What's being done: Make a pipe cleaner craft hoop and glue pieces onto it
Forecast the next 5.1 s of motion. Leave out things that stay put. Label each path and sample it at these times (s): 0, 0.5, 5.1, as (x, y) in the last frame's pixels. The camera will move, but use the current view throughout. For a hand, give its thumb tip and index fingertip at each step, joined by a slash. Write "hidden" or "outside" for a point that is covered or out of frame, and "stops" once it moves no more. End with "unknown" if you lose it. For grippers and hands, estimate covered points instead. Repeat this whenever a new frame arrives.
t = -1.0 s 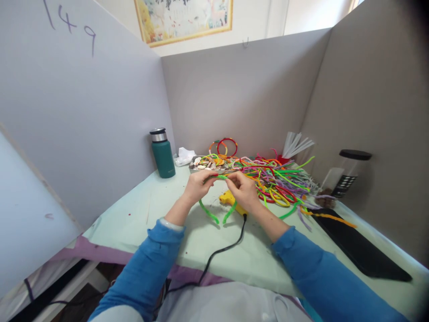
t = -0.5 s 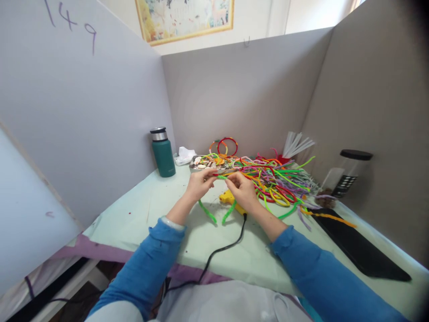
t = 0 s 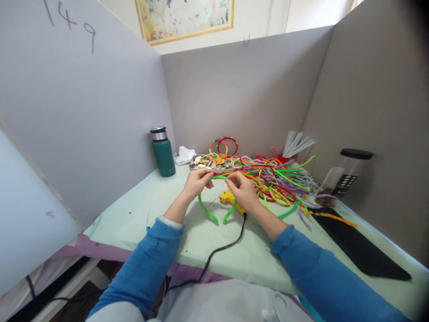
green pipe cleaner hoop: (219, 177) (220, 177) (216, 192)
left hand: (215, 174)/(216, 174) (216, 174)/(216, 175) (218, 187)/(218, 189)

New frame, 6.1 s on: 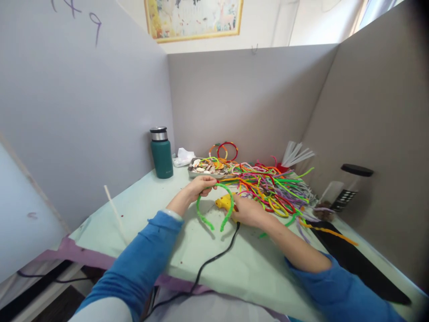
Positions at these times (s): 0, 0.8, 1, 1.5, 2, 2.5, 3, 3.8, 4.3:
green pipe cleaner hoop: (219, 185) (220, 191) (225, 194) (227, 196) (223, 191) stops
yellow hot glue gun: (226, 204) (244, 189) (243, 190) (245, 190) (247, 192) stops
small red decorative piece: (218, 181) (220, 186) (226, 190) (227, 191) (221, 188) stops
left hand: (219, 182)/(217, 184) (222, 186)/(220, 188) (227, 189)/(225, 191) (228, 192)/(226, 194) (223, 187)/(223, 191) stops
right hand: (230, 211)/(231, 203) (233, 197)/(233, 196) (232, 197)/(234, 196) (235, 196)/(235, 200) (241, 197)/(240, 206) (238, 201)/(242, 211) stops

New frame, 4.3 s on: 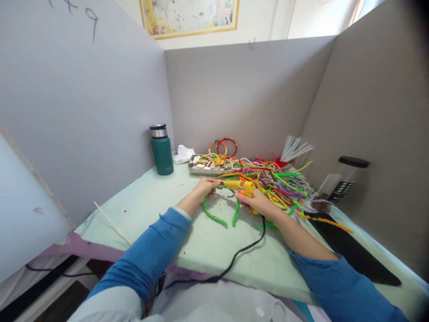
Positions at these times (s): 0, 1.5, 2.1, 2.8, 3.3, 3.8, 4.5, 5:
yellow hot glue gun: (244, 187) (243, 188) (244, 187) (249, 185) (239, 198) stops
right hand: (236, 195)/(243, 205) (237, 194)/(245, 206) (236, 194)/(246, 207) (240, 188)/(245, 197) (241, 185)/(238, 188) (236, 191)/(235, 194) (239, 189)/(237, 194) (240, 188)/(238, 192)

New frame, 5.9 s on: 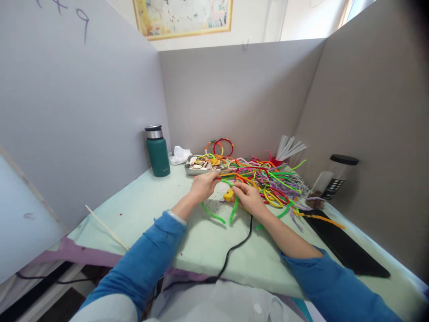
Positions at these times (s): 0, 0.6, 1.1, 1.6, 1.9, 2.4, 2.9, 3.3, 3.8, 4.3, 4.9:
green pipe cleaner hoop: (223, 182) (223, 174) (224, 171) (224, 166) (225, 161) (223, 170) (224, 170) (224, 169) (211, 165) (204, 174) (202, 171)
left hand: (220, 180)/(220, 180) (217, 171)/(218, 173) (217, 175)/(217, 172) (216, 172)/(214, 169) (213, 168)/(210, 170) (223, 174)/(223, 181) (226, 180)/(224, 184) (226, 178)/(225, 181) (218, 183)/(216, 186) (211, 191)/(209, 193) (209, 184)/(207, 187)
right hand: (234, 187)/(230, 190) (238, 184)/(237, 185) (239, 183)/(241, 184) (240, 181)/(240, 183) (237, 185)/(236, 185) (232, 191)/(231, 192) (227, 193)/(226, 194) (227, 193)/(224, 188) (264, 183)/(266, 185) (276, 169)/(274, 172) (272, 175)/(270, 173)

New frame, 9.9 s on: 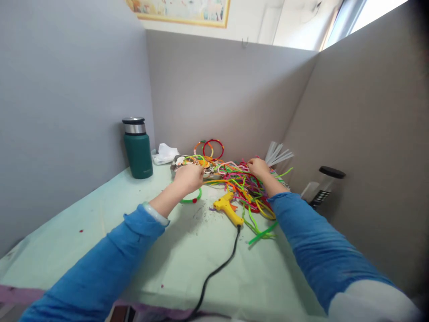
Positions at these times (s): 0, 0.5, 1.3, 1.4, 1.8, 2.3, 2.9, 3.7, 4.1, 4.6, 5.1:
pale lilac pipe cleaner: hidden hidden (267, 136) (265, 136) (253, 151) (249, 179) hidden hidden hidden hidden hidden
left hand: (200, 177)/(200, 178) (194, 173)/(193, 178) (202, 152)/(199, 158) (205, 154)/(203, 160) (217, 170)/(211, 174) (213, 197)/(211, 201) (212, 199)/(210, 199) (214, 201)/(211, 204) (215, 202)/(212, 205) (214, 198)/(210, 201) (211, 197)/(208, 200)
right hand: (250, 164)/(248, 165) (241, 168)/(243, 167) (274, 127)/(274, 131) (273, 127)/(273, 130) (262, 144)/(263, 149) (259, 190)/(256, 191) (242, 197)/(244, 190) (286, 193)/(284, 196) (280, 200)/(277, 199) (278, 186)/(275, 186) (279, 185)/(276, 186)

